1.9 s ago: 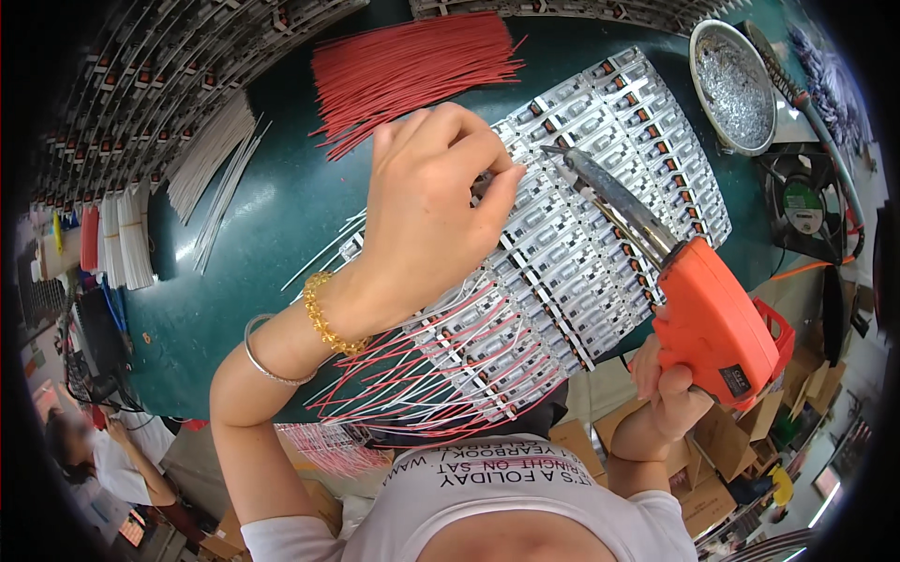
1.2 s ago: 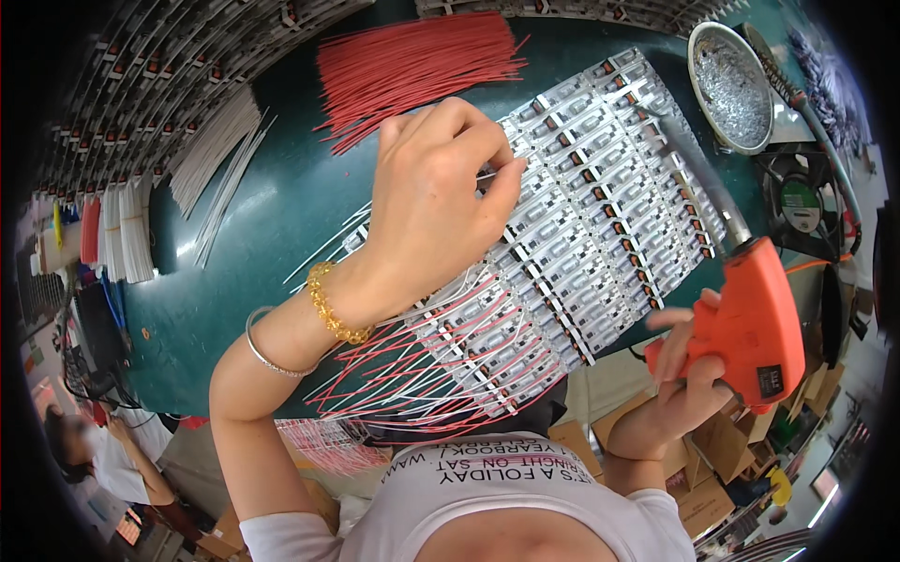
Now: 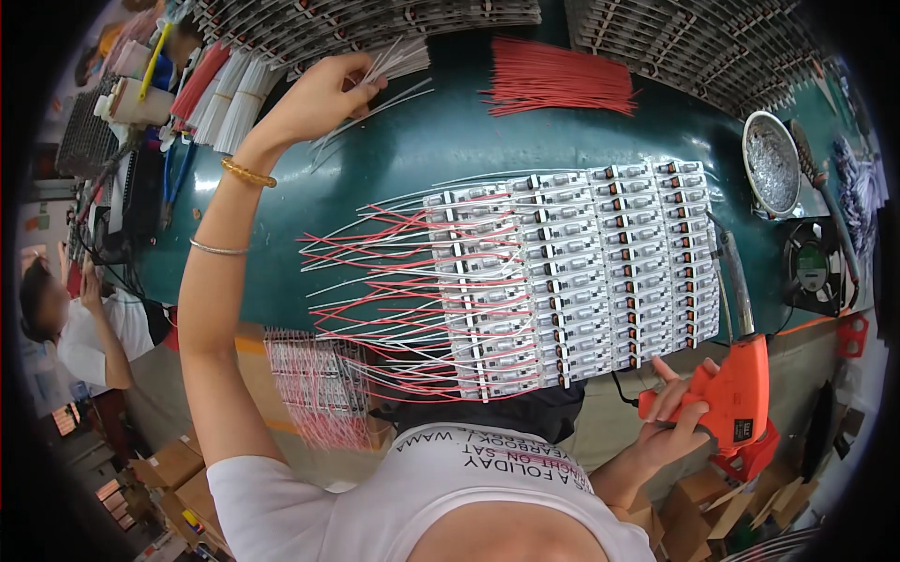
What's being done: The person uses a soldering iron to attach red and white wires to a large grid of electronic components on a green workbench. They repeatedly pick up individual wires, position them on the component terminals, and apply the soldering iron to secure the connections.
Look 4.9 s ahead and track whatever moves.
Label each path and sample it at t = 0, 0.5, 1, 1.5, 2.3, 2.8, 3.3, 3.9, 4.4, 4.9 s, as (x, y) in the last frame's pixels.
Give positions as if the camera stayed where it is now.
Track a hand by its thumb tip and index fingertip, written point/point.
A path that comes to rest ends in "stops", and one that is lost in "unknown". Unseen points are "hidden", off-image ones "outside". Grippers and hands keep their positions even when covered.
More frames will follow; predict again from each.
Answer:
orange soldering gun: (742, 371) (745, 382) (728, 392) (689, 382) (686, 385) (685, 397) (681, 405) (686, 419) (675, 409) (681, 416)
bunch of white wires: (368, 79) (367, 91) (465, 148) (532, 225) (531, 230) (534, 236) (530, 236) (533, 255) stops
left hand: (374, 89)/(370, 87) (381, 73)/(365, 68) (487, 137)/(476, 134) (570, 220)/(557, 213) (567, 223)/(558, 215) (565, 239)/(569, 227) (565, 240)/(567, 227) (571, 260)/(571, 250) stops
right hand: (706, 406)/(707, 354) (705, 419)/(708, 365) (684, 440)/(691, 369) (652, 431)/(654, 371) (646, 438)/(658, 377) (641, 446)/(649, 384) (632, 457)/(646, 401) (645, 466)/(649, 404) (633, 456)/(641, 405) (636, 464)/(650, 403)

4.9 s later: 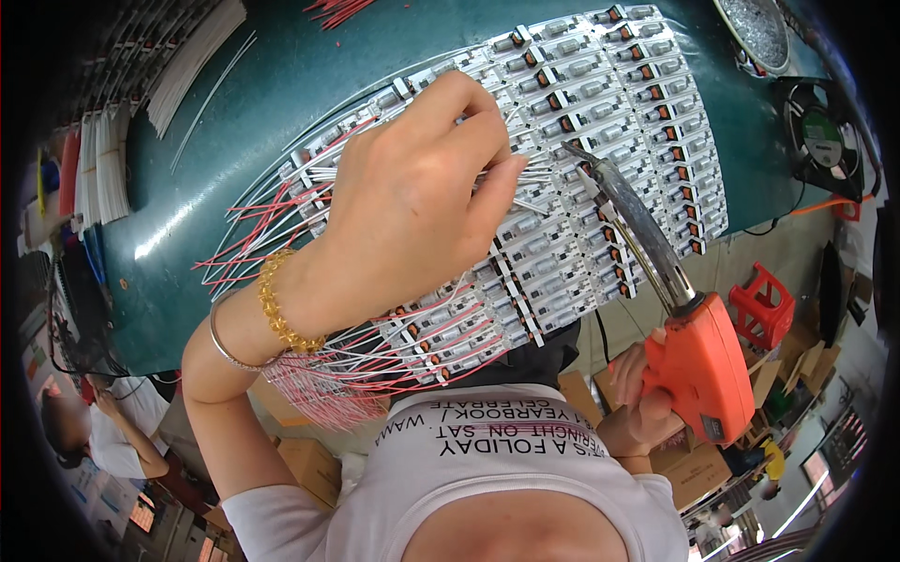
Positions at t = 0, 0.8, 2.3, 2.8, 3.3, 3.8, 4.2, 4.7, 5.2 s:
orange soldering gun: (699, 337) (692, 351) (699, 374) (682, 370) (692, 376) (690, 389) (690, 392) (701, 394) (679, 390)
bunch of white wires: (443, 177) (447, 194) (466, 217) (469, 224) (470, 223) (479, 238) (478, 241) stops
left hand: (497, 164)/(487, 162) (510, 180)/(502, 175) (527, 211)/(520, 204) (524, 213)/(521, 211) (527, 210)/(524, 208) (538, 239)/(537, 231) (535, 239)/(538, 232) (536, 250)/(538, 239) (538, 255)/(543, 248)
right hand: (653, 409)/(658, 319) (635, 416)/(645, 347) (658, 440)/(662, 345) (628, 432)/(634, 381) (653, 445)/(660, 355) (648, 454)/(655, 368) (641, 453)/(649, 371) (652, 459)/(659, 370) (631, 453)/(633, 402)

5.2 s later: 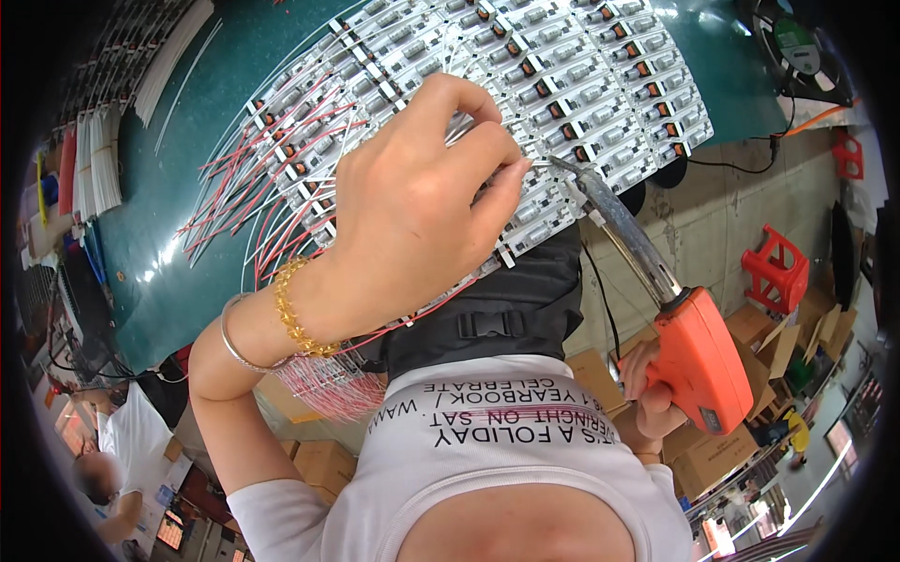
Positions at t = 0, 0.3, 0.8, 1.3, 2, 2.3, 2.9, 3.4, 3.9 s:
orange soldering gun: (693, 330) (702, 337) (706, 336) (704, 351) (705, 356) (721, 313) (723, 296) (700, 352) (687, 354)
bunch of white wires: (436, 166) (439, 168) (436, 169) (436, 164) (460, 164) (414, 132) stops
single white wire: hidden hidden hidden hidden hidden hidden (183, 64) (487, 244) (491, 250)
left hand: (503, 168)/(505, 157) (505, 168)/(508, 156) (507, 170)/(509, 154) (503, 190)/(507, 180) (521, 195)/(522, 190) (488, 187)/(475, 166) (194, 51)/(190, 51) (522, 216)/(531, 211) (523, 218)/(531, 215)
right hand: (645, 405)/(644, 351) (666, 411)/(671, 322) (669, 412)/(667, 318) (672, 422)/(670, 327) (666, 422)/(669, 335) (684, 385)/(677, 303) (684, 359)/(682, 285) (664, 411)/(662, 320) (647, 404)/(629, 398)

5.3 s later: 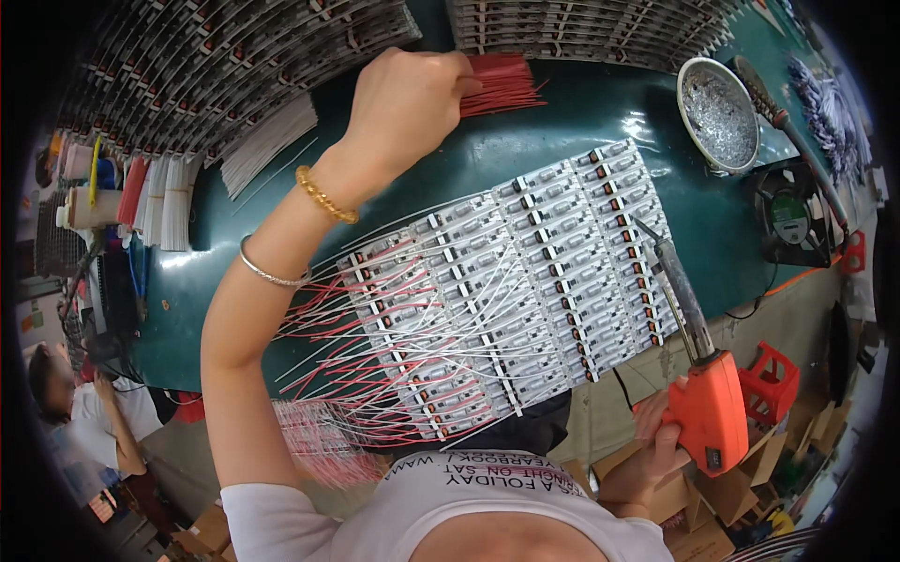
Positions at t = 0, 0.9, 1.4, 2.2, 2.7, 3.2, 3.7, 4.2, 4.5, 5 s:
orange soldering gun: (710, 388) (705, 339) (667, 328) (654, 326) (680, 341) (661, 348) (664, 355) (664, 353) (678, 366) (657, 363)
bunch of red wires: (457, 87) (416, 215) (426, 228) (426, 227) (417, 225) (425, 239) (427, 239) (436, 234) (444, 250) (434, 248)
left hand: (464, 83)/(460, 81) (473, 200)/(459, 201) (478, 207)/(459, 209) (475, 206)/(457, 208) (476, 207)/(463, 203) (484, 221)/(477, 216) (481, 221)/(474, 216) (479, 217)/(475, 211) (486, 235)/(482, 228) (486, 234)/(481, 232)
right hand: (671, 419)/(681, 376) (661, 419)/(659, 342) (632, 408)/(630, 348) (611, 404)/(635, 339) (630, 418)/(645, 343) (620, 416)/(631, 364) (621, 429)/(634, 358) (627, 428)/(632, 352) (643, 434)/(635, 362) (606, 432)/(633, 369)

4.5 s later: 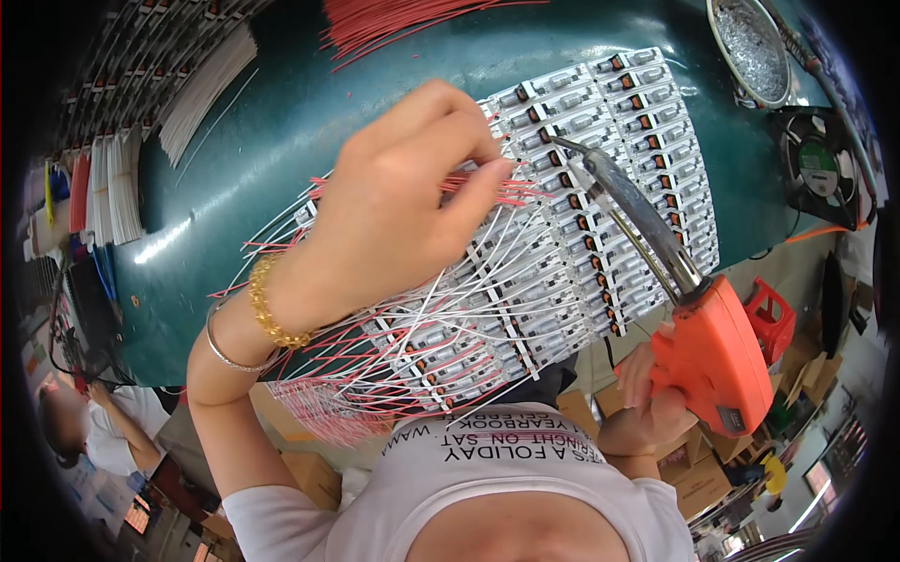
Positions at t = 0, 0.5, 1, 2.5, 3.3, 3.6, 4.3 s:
orange soldering gun: (712, 323) (687, 316) (692, 326) (720, 358) (695, 368) (684, 363) (700, 378)
bunch of red wires: (436, 187) (422, 185) (419, 184) (457, 225) (437, 228) (436, 229) (445, 234)
left hand: (490, 164)/(485, 155) (487, 163)/(482, 161) (491, 161)/(488, 157) (512, 211)/(520, 199) (497, 212)/(491, 210) (494, 211)/(486, 211) (509, 224)/(513, 216)
right hand: (678, 402)/(660, 312) (636, 396)/(655, 318) (657, 407)/(660, 312) (668, 432)/(667, 334) (643, 418)/(639, 358) (622, 413)/(626, 378) (655, 442)/(653, 344)

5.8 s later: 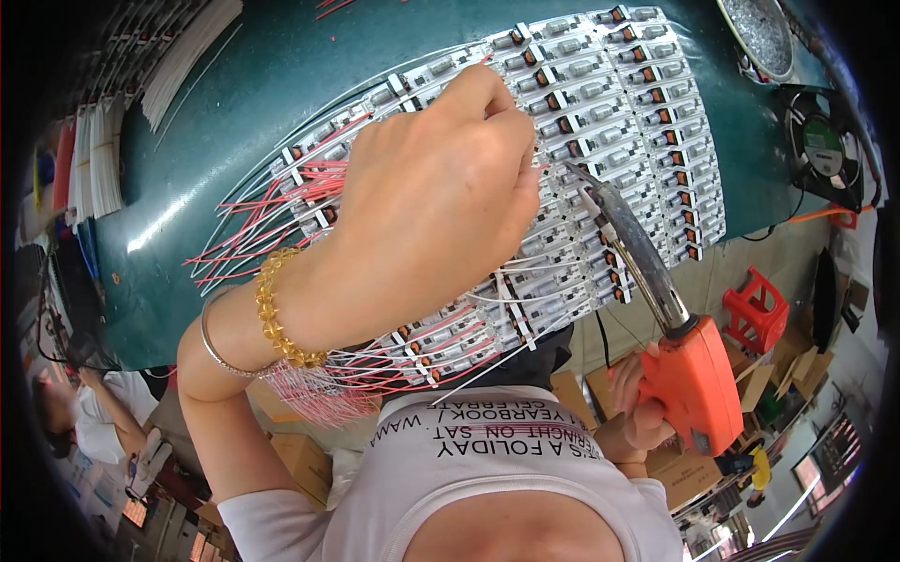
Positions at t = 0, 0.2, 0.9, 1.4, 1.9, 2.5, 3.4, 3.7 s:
orange soldering gun: (690, 357) (685, 353) (690, 354) (703, 360) (708, 365) (677, 361) (709, 374) (849, 230)
bunch of red wires: (429, 180) (427, 177) (426, 175) (408, 183) (439, 200) (438, 217) (437, 208) (434, 218)
left hand: (514, 174)/(496, 168) (511, 175)/(496, 166) (516, 171)/(503, 161) (481, 181)/(480, 168) (502, 191)/(493, 186) (509, 198)/(502, 195) (510, 196)/(500, 192) (520, 209)/(524, 201)
right hand: (649, 425)/(650, 338) (646, 409)/(624, 379) (645, 409)/(649, 335) (658, 427)/(657, 332) (662, 432)/(659, 334) (632, 408)/(619, 394) (660, 433)/(677, 335) (816, 245)/(809, 215)

